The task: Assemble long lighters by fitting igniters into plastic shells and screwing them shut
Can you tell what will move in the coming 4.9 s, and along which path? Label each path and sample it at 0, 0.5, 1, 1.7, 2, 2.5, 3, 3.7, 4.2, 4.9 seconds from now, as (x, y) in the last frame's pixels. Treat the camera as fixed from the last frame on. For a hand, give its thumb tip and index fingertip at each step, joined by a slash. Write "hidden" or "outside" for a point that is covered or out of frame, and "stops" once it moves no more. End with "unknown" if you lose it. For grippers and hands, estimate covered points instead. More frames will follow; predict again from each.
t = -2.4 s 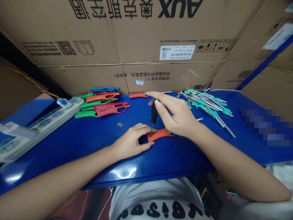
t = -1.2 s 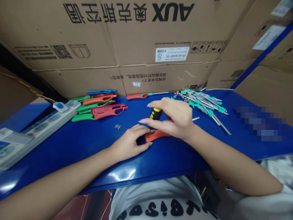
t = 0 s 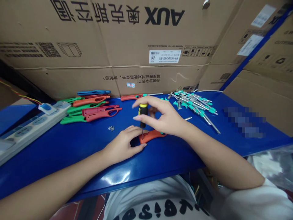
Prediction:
black and yellow screwdriver: (143, 119) (147, 120) (143, 123) (141, 122) (142, 122) (145, 123) (140, 126) (171, 96) (175, 100) (176, 101)
orange long lighter: (157, 133) (157, 134) (154, 136) (155, 135) (156, 135) (153, 138) (156, 138) (157, 136) (159, 129) (138, 102)
left hand: (145, 143)/(151, 134) (146, 144)/(150, 134) (146, 144)/(150, 134) (146, 143)/(149, 135) (145, 143)/(149, 136) (145, 143)/(148, 137) (145, 143)/(149, 138) (139, 147)/(148, 132) (146, 131)/(155, 124) (132, 105)/(134, 102)
right hand: (137, 117)/(134, 108) (137, 121)/(138, 109) (138, 129)/(132, 114) (142, 116)/(127, 109) (139, 123)/(131, 109) (132, 129)/(133, 120) (137, 122)/(128, 117) (168, 86)/(170, 85) (170, 100)/(172, 100) (173, 105)/(174, 105)

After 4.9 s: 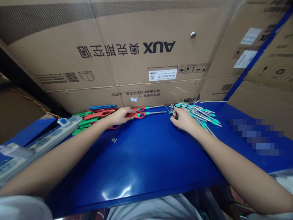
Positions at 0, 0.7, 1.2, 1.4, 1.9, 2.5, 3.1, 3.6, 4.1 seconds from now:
black and yellow screwdriver: (174, 114) hidden hidden hidden hidden (176, 122) stops
red plastic shell half: (105, 124) (105, 124) (105, 124) (107, 123) (105, 123) (139, 136) (140, 139) (141, 135) (145, 135)
red plastic shell half: (111, 127) (111, 127) (111, 127) (107, 127) (108, 126) (141, 143) (143, 153) (144, 148) (148, 150)
left hand: (134, 118)/(137, 114) (133, 115)/(135, 111) (105, 133)/(106, 122) (102, 131)/(105, 124) (105, 128)/(104, 128) (131, 140)/(136, 137) (138, 166)/(145, 144) (141, 154)/(143, 148) (145, 155)/(149, 144)
right hand: (173, 117)/(174, 117) (176, 121)/(177, 121) (165, 122)/(163, 121) (161, 127)/(159, 125) (162, 129)/(159, 128) (153, 139)/(150, 134) (157, 140)/(154, 139) (158, 138)/(156, 137) (161, 134)/(156, 134)

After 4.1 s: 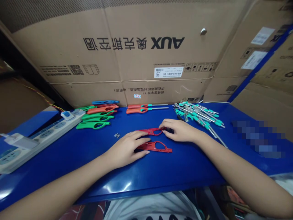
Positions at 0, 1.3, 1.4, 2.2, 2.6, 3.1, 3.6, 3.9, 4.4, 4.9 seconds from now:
red plastic shell half: (152, 146) (149, 144) (149, 144) (149, 144) (150, 142) (149, 143) (146, 140) stops
wired igniter with metal tube: hidden hidden hidden hidden hidden (196, 111) (185, 103) (164, 122) (155, 137) (156, 134)
left hand: (147, 152)/(152, 141) (148, 150)/(146, 142) (147, 149)/(146, 142) (146, 149)/(145, 141) (144, 147)/(145, 141) (145, 149)/(145, 143) (142, 143)/(144, 133) (141, 135)/(140, 118) (143, 139)/(146, 136) (142, 138)/(144, 136)
right hand: (164, 132)/(159, 131) (158, 139)/(159, 137) (158, 139)/(159, 136) (157, 139)/(156, 138) (185, 108)/(185, 107) (192, 115)/(193, 115) (184, 107)/(184, 105) (164, 126)/(163, 123) (156, 140)/(155, 140) (159, 137)/(155, 135)

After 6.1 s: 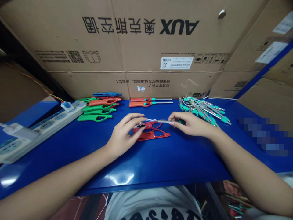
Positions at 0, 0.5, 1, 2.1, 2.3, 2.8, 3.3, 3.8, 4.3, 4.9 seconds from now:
wired igniter with metal tube: (168, 122) (175, 135) (176, 135) hidden hidden (168, 138) (170, 135) stops
left hand: (143, 127)/(147, 121) (151, 136)/(153, 134) (149, 135)/(153, 134) (151, 136)/(150, 137) (150, 134)/(150, 136) (148, 134)/(150, 133) (147, 134)/(150, 134) (146, 134)/(149, 134) stops
right hand: (170, 123)/(169, 123) (178, 138)/(180, 140) (176, 130)/(174, 132) (158, 143)/(157, 142) (159, 140)/(158, 140) (165, 144)/(158, 140) (174, 135)/(174, 136) (173, 137)/(174, 138) (170, 136)/(172, 137) (170, 136)/(173, 136)

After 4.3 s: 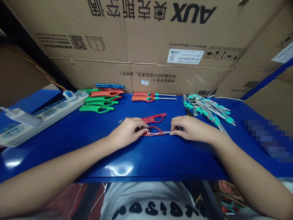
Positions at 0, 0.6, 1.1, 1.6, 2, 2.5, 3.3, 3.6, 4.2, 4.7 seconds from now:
wired igniter with metal tube: (169, 132) (169, 131) (166, 133) (167, 133) (168, 133) (167, 133) (162, 134) (161, 134) (160, 135) (163, 133)
left hand: (146, 129)/(150, 129) (147, 129)/(151, 131) (144, 135)/(152, 129) (147, 136)/(154, 129) (147, 135)/(155, 131) (149, 135)/(155, 131) (151, 137)/(156, 129) (151, 137)/(156, 130) (150, 138)/(153, 132) (149, 138)/(157, 136)
right hand: (172, 133)/(174, 134) (172, 133)/(175, 133) (164, 132)/(173, 133) (167, 134)/(173, 132) (167, 133)/(174, 132) (167, 134)/(173, 132) (161, 131)/(162, 133) (160, 130)/(160, 132) (162, 136)/(162, 135) (162, 128)/(163, 128)

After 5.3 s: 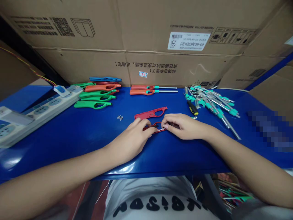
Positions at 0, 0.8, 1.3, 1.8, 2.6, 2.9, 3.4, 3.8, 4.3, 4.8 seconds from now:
left hand: (150, 134)/(159, 132) (151, 134)/(159, 132) (151, 135)/(158, 132) (150, 135)/(158, 132) (150, 135)/(158, 134) (149, 135)/(157, 134) (147, 136)/(157, 132) (147, 138)/(157, 132) (147, 138)/(157, 131) (145, 136)/(158, 131)
right hand: (164, 127)/(165, 130) (164, 130)/(165, 131) (164, 129)/(161, 130) (164, 131)/(162, 132) (163, 130)/(162, 131) (166, 129)/(163, 132) (165, 129)/(165, 132) (167, 136)/(164, 133) (169, 134)/(165, 133) (169, 131)/(166, 134)

